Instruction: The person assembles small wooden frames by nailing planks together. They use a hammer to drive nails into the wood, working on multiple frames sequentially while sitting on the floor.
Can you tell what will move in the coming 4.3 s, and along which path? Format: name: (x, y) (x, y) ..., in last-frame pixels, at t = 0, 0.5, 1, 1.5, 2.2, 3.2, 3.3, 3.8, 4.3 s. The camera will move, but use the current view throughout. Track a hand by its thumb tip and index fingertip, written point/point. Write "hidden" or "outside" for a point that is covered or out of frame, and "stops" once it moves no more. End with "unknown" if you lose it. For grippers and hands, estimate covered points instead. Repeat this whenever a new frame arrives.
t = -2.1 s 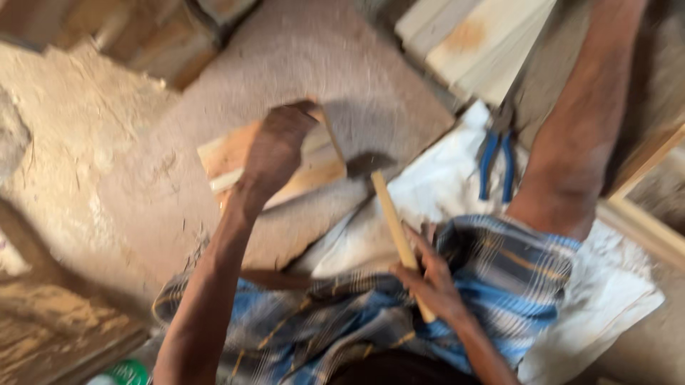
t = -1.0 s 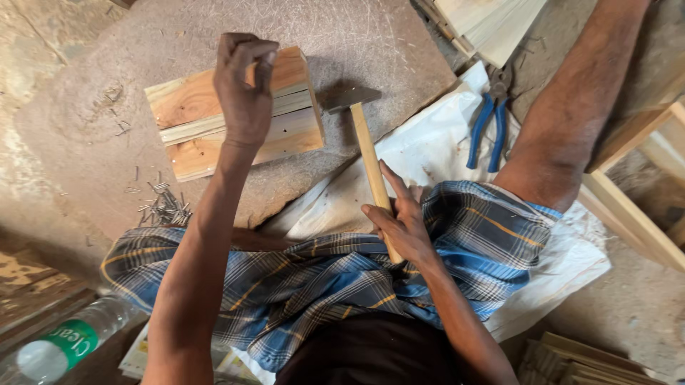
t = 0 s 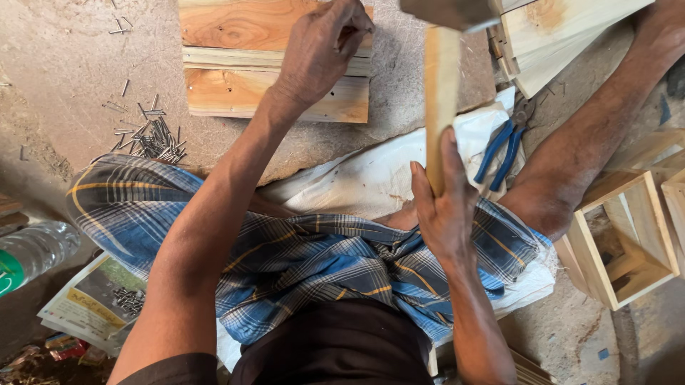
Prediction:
wooden-handled hammer: (442, 80) (650, 232) (658, 225) (413, 172) (413, 172) (434, 142) (445, 122) (593, 140) (640, 168)
wooden box with slatted bottom: (276, 59) (279, 69) (278, 67) (294, 64) (294, 64) (287, 71) (287, 69) (288, 70) (289, 63)
left hand: (361, 28)/(359, 16) (335, 21)/(346, 2) (332, 27)/(346, 3) (317, 9)/outside (114, 72)/(113, 85) (376, 62)/(377, 52) (370, 62)/(374, 50) (342, 56)/(351, 41) (336, 57)/(350, 32)
right hand: (414, 168)/(450, 124) (462, 178)/(495, 148) (438, 180)/(466, 143) (399, 235)/(422, 204) (388, 233)/(411, 206) (421, 207)/(456, 161) (424, 203)/(460, 164) (473, 212)/(489, 208) (473, 195)/(487, 170)

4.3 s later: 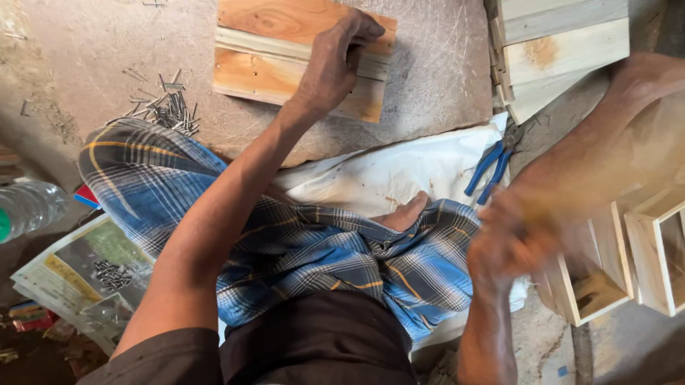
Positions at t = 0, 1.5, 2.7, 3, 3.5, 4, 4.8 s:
wooden-handled hammer: (605, 176) (396, 166) (444, 141) (438, 134) (417, 128) (447, 133) (458, 103)
left hand: (351, 56)/(370, 34) (123, 67)/(114, 62) (377, 79)/(375, 72) (375, 86)/(379, 69) (344, 112)/(348, 28) (349, 119)/(349, 27) (350, 110)/(349, 23)
right hand: (465, 192)/(479, 171) (378, 220)/(405, 192) (407, 207)/(440, 181) (422, 211)/(449, 181) (410, 192)/(428, 163) (413, 204)/(436, 178) (433, 199)/(452, 198)

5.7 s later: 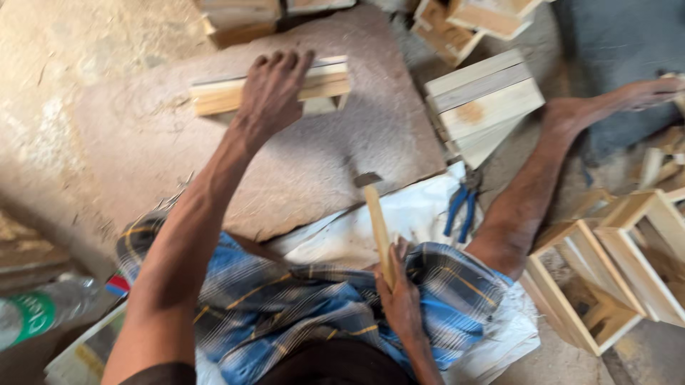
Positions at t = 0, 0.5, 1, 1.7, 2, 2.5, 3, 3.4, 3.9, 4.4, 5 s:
wooden-handled hammer: (377, 222) (404, 212) (379, 202) (366, 241) (373, 224) (374, 223) (371, 224) (370, 223) (377, 216) (380, 242) (380, 242)
wooden box with slatted bottom: (273, 88) (306, 97) (314, 99) (317, 140) (306, 104) (163, 86) outside outside stops
open rectangular wooden frame: (648, 255) (648, 255) (648, 255) (648, 255) (648, 255) (648, 255) (648, 255) (648, 255) (648, 255) (648, 255) (524, 184)
left hand: (291, 91)/(311, 52) (282, 79)/(275, 60) (280, 83)/(273, 57) (307, 200)/(306, 177) (294, 168)/(300, 153) (190, 138)/(193, 126) (148, 22)/(152, 4) (182, 39)/(184, 24) (297, 168)/(299, 160) (289, 215)/(293, 208) (344, 209)/(346, 202)
right hand: (377, 276)/(397, 244) (399, 268)/(417, 236) (366, 255)/(393, 223) (363, 297)/(377, 274) (364, 276)/(371, 270) (362, 271)/(370, 265) (357, 272)/(364, 266) (356, 269)/(363, 265) (387, 260)/(396, 247) (605, 239)/(651, 250) (433, 233)/(445, 228)

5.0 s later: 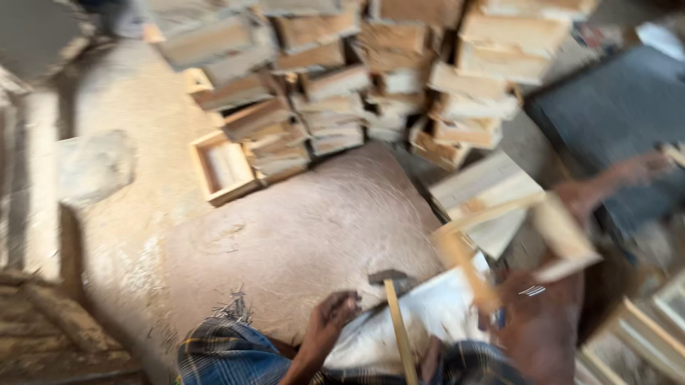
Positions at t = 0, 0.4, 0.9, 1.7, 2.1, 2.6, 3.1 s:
wooden-handled hammer: (398, 326) (398, 326) (391, 299) (472, 234) (435, 223) (359, 237) (384, 328)
open rectangular wooden frame: (516, 248) (335, 253) (310, 210) (308, 228) (325, 229) (328, 234) (316, 229)
left hand: (351, 299)/(355, 293) (315, 258)/(309, 254) (290, 237)/(281, 229) (322, 225)/(320, 207) (331, 220)/(324, 209) (334, 236)/(330, 221) (273, 251)/(264, 262)
right hand: (436, 310)/(448, 303) (375, 329)/(361, 314) (393, 344)/(398, 305) (437, 303)/(460, 274) (404, 267)/(432, 228) (362, 304)/(370, 263) (377, 358)/(385, 331)

